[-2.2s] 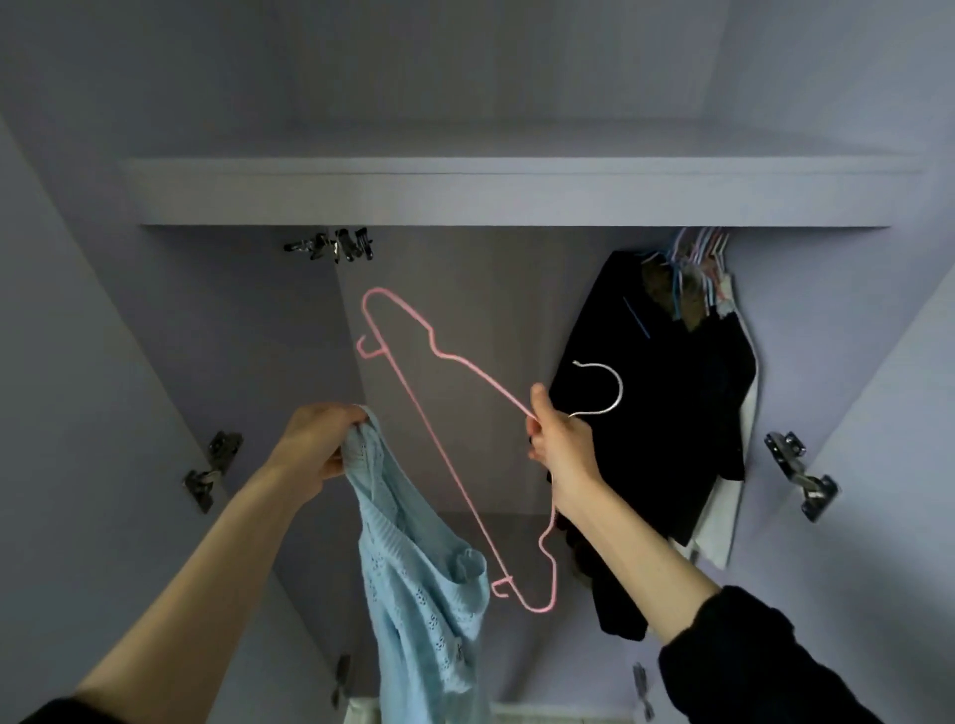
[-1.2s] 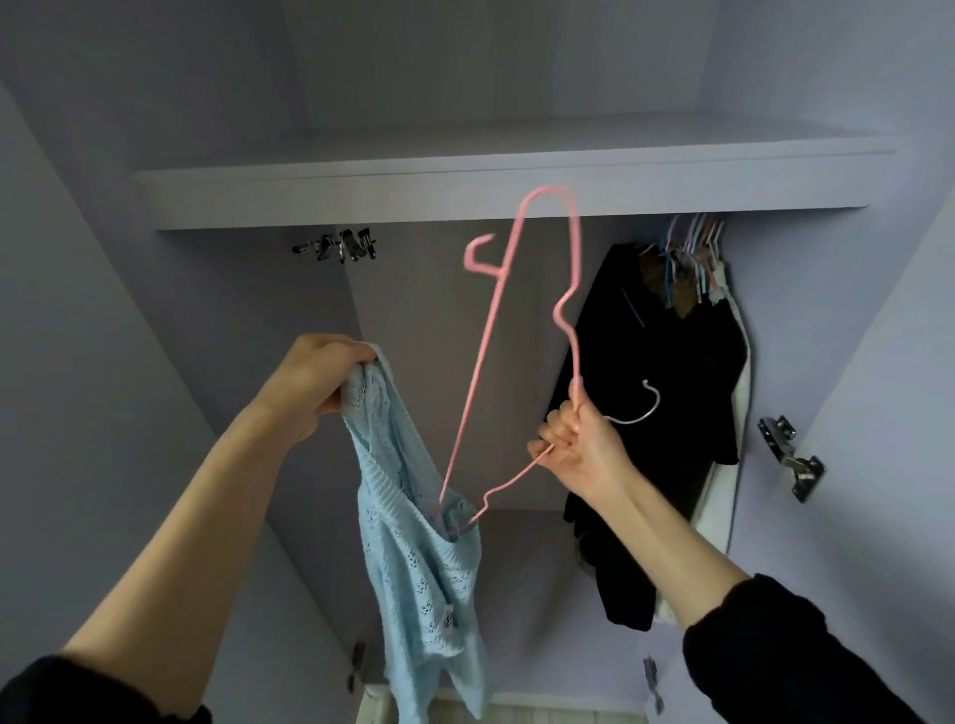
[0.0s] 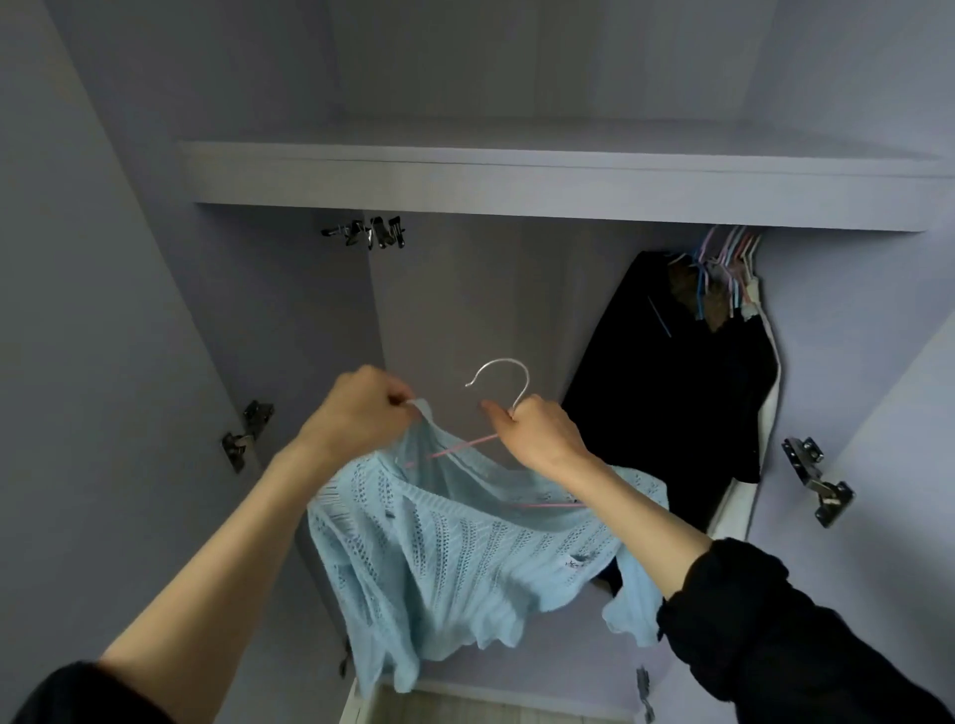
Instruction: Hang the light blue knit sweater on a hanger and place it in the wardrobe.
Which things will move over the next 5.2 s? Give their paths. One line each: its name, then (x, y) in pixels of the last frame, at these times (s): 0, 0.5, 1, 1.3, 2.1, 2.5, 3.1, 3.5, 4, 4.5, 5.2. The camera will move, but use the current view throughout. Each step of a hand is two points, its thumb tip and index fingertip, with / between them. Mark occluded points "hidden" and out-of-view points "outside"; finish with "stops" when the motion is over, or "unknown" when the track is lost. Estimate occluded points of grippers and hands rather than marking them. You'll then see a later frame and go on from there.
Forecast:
light blue knit sweater: (470, 552) (482, 573) (457, 554) (456, 537) (523, 534) (512, 556) (540, 575) (552, 573) (533, 563) (579, 554) (623, 381)
pink wire hanger: (492, 440) (511, 397) (465, 375) (478, 364) (527, 372) (539, 382) (590, 399) (587, 395) (586, 376) (640, 362) (684, 248)
left hand: (408, 403)/(405, 418) (428, 403)/(433, 408) (368, 392)/(378, 394) (382, 386)/(393, 387) (402, 407)/(410, 416) (434, 405)/(445, 413) (425, 439)/(434, 440) (435, 444)/(443, 446) (417, 407)/(432, 408) (458, 395)/(469, 376) (551, 276)/(582, 206)
right hand: (482, 395)/(519, 442) (507, 377)/(515, 405) (572, 434)/(561, 429) (563, 388)/(551, 386) (595, 397)/(593, 411) (602, 407)/(601, 426) (642, 422)/(642, 443) (641, 417)/(632, 433) (657, 424)/(644, 431) (688, 420)/(719, 444) (670, 298)/(665, 306)

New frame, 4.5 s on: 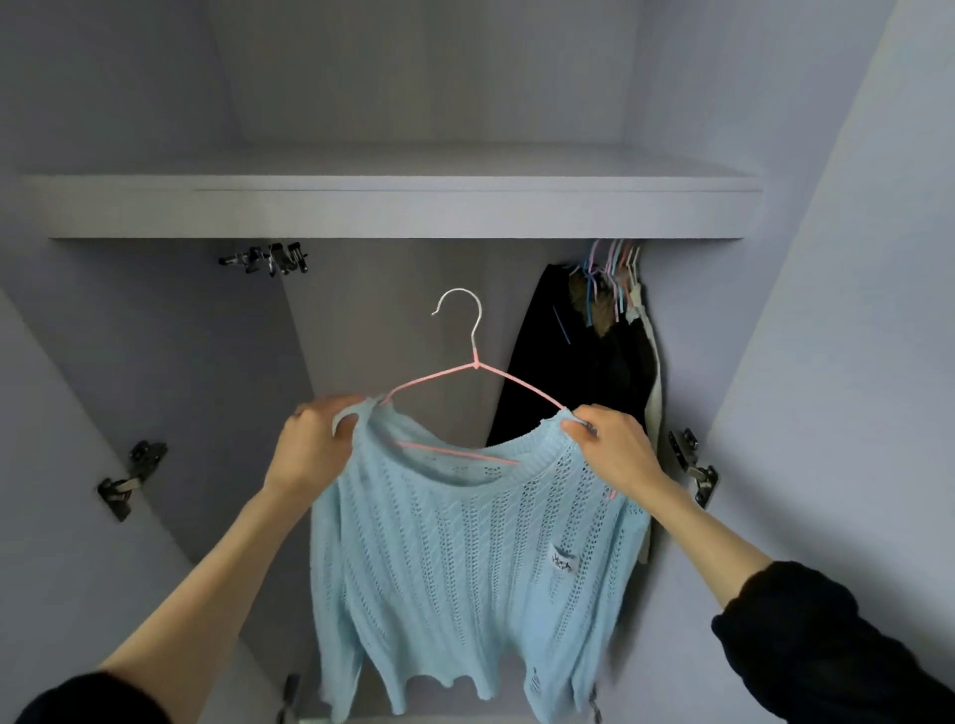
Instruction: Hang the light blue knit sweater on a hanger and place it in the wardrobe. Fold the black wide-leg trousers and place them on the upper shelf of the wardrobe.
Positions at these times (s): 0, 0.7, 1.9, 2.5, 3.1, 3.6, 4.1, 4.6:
light blue knit sweater: (463, 560) (517, 387) (504, 386) hidden hidden hidden hidden hidden
pink wire hanger: (476, 369) (548, 259) (545, 273) hidden hidden hidden hidden hidden
left hand: (345, 415)/(358, 395) (437, 291)/(452, 225) (542, 473)/(563, 443) unknown
right hand: (569, 419)/(592, 439) (560, 305)/(559, 314) (657, 531)/(674, 520) unknown

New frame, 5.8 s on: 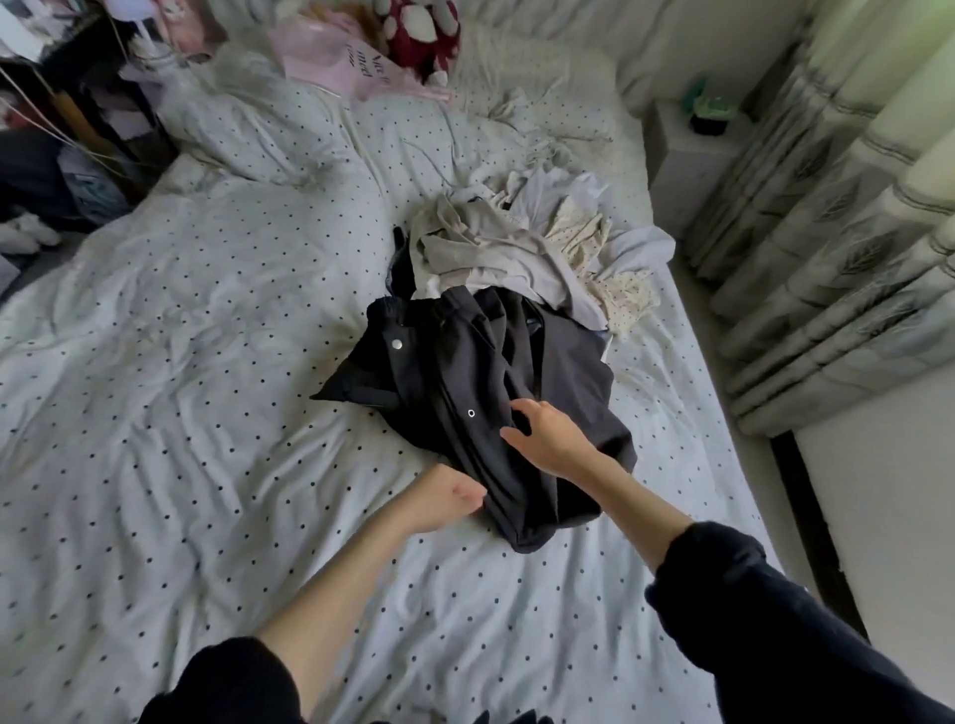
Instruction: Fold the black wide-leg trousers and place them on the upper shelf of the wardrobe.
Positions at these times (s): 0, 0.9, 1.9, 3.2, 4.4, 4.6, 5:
black wide-leg trousers: (485, 396) (497, 388) (536, 389) hidden (482, 311) (391, 294) (97, 336)
left hand: (480, 496)/(491, 495) (409, 372)/(416, 334) (467, 336)/(462, 339) unknown
right hand: (502, 426)/(513, 399) (499, 316)/(502, 315) (649, 375)/(641, 370) unknown

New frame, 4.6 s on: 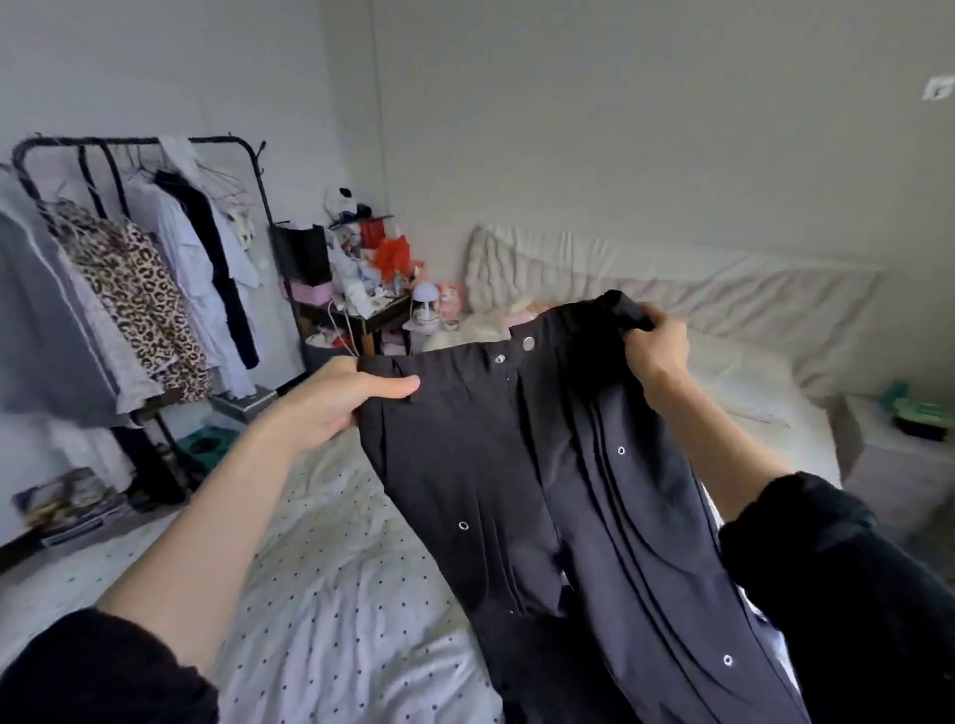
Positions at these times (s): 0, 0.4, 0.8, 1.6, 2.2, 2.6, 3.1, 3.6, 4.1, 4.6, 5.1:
black wide-leg trousers: (567, 552) (361, 515) (339, 536) (425, 593) (459, 637) (451, 654) (442, 667) (447, 683) (467, 693) (478, 721) outside
left hand: (425, 389)/(423, 376) (256, 411)/(256, 409) (244, 465)/(240, 466) (307, 663)/(307, 623) outside outside outside outside outside outside outside
right hand: (631, 337)/(618, 307) (428, 368)/(416, 354) (373, 417)/(368, 406) (391, 704)/(399, 668) outside outside outside outside outside outside outside

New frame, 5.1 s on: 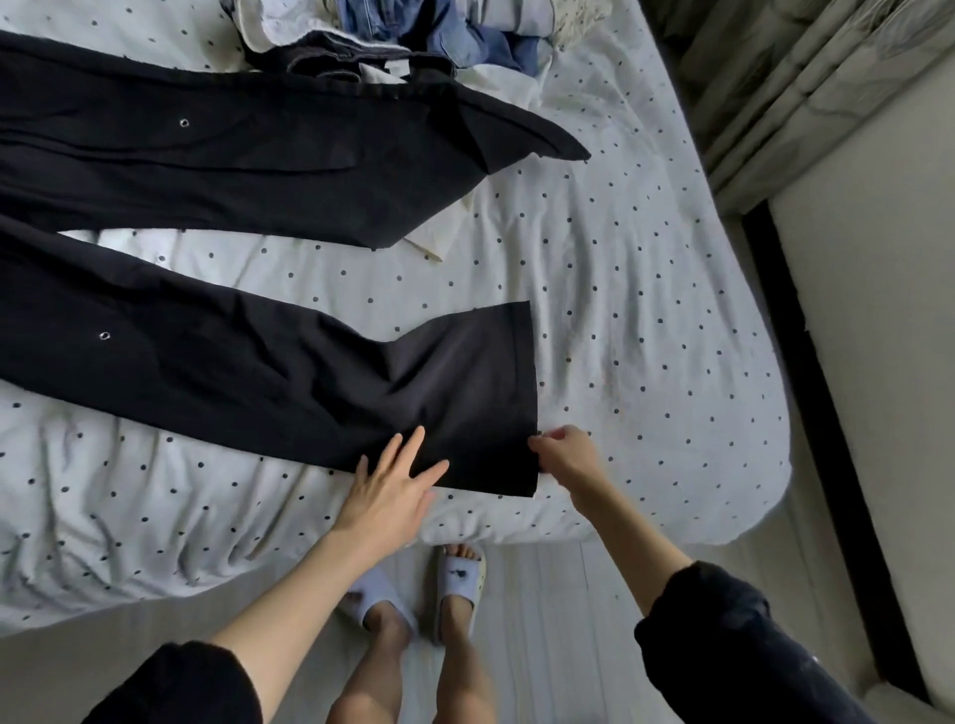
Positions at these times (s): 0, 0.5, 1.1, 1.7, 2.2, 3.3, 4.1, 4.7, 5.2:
black wide-leg trousers: (224, 336) (217, 328) (214, 147) (149, 38) (244, 98) (157, 165) (65, 180) (33, 169) (31, 192)
left hand: (427, 485)/(442, 450) (406, 307)/(400, 308) (385, 146)/(401, 92) (382, 50)/(386, 56) (427, 80)/(438, 41) (264, 398)/(305, 331) outside outside outside
right hand: (535, 448)/(538, 458) (542, 324)/(539, 333) (542, 180)/(589, 113) (592, 32)/(600, 40) (618, 52)/(639, 37) (400, 331)/(428, 291) (13, 361)/(26, 273) (37, 377)/(40, 344) (66, 343)/(84, 337)

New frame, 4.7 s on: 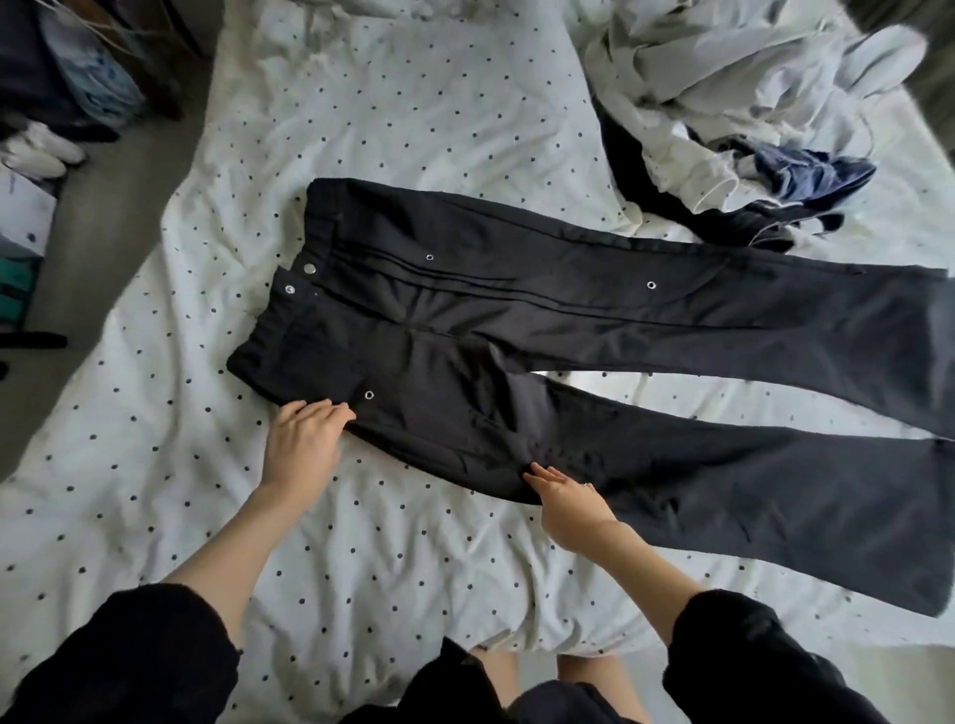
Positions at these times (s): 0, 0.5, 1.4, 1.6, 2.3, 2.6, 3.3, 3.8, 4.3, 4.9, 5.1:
black wide-leg trousers: (560, 328) (551, 345) (583, 300) (603, 306) (643, 312) (729, 311) (733, 304) (765, 320) (747, 326) (770, 322) (779, 306)
left hand: (311, 453)/(340, 425) (311, 422)/(331, 384) (448, 219)/(436, 196) (497, 251)/(484, 224) (781, 347)/(786, 305) (807, 329)/(810, 293) (848, 258)/(835, 246) (853, 333)/(874, 295) (829, 339)/(853, 299) (873, 354)/(875, 322) (867, 306)/(846, 296)
right hand: (556, 503)/(521, 464) (574, 473)/(564, 462) (650, 244)/(655, 244) (670, 270)/(684, 255) (905, 391)/(915, 399) outside outside outside outside outside outside

